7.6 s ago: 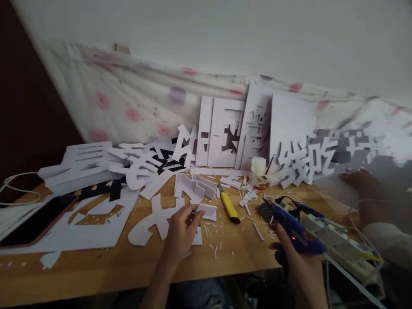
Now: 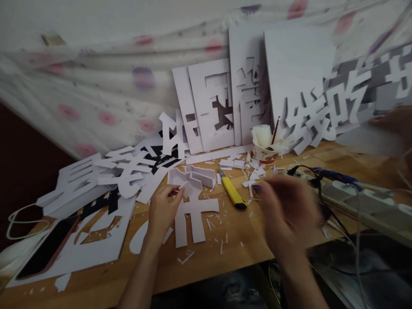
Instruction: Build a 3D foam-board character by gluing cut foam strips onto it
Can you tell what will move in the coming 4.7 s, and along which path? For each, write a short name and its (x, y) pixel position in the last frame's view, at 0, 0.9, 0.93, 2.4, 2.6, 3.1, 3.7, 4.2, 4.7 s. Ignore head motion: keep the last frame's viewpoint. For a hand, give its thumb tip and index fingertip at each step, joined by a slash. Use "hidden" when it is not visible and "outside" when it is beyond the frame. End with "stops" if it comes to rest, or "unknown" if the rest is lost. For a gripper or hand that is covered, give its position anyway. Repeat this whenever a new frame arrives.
small white foam strip: (182, 187) (198, 188) stops
left hand: (183, 189)/(183, 189) (198, 189)/(198, 189) (198, 189)/(197, 189) (198, 188)/(198, 188) (198, 188)/(198, 187) (198, 188)/(197, 190) stops
right hand: (263, 190)/(266, 184) (212, 180)/(202, 179) stops

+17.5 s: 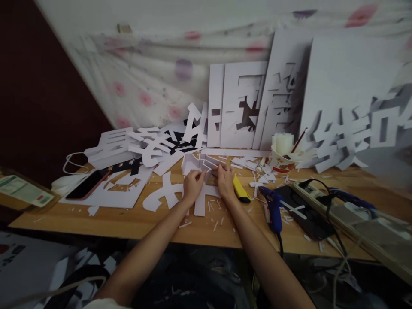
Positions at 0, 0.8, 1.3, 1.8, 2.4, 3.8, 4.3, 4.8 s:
right hand: (220, 166)/(211, 169) (214, 167)/(214, 168) stops

